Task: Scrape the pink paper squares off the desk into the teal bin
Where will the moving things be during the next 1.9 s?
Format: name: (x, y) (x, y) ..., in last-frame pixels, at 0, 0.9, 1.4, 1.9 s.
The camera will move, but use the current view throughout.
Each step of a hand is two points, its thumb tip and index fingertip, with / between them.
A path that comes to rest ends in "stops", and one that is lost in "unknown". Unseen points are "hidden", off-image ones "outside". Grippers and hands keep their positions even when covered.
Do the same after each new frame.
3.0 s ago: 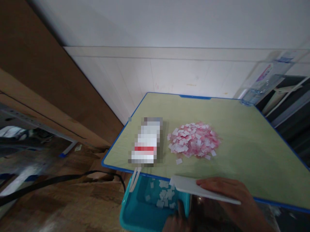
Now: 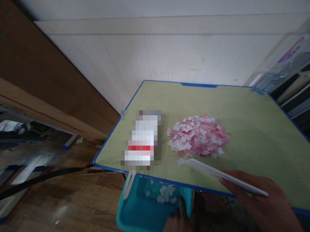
white flat scraper: (225, 177) (231, 177) (227, 175) (240, 182)
pale pink paper square: (181, 162) (181, 162) (182, 166) (189, 166)
right hand: (227, 182)/(216, 178) (231, 183)/(222, 180) (226, 180)/(220, 178) (238, 189)/(230, 181)

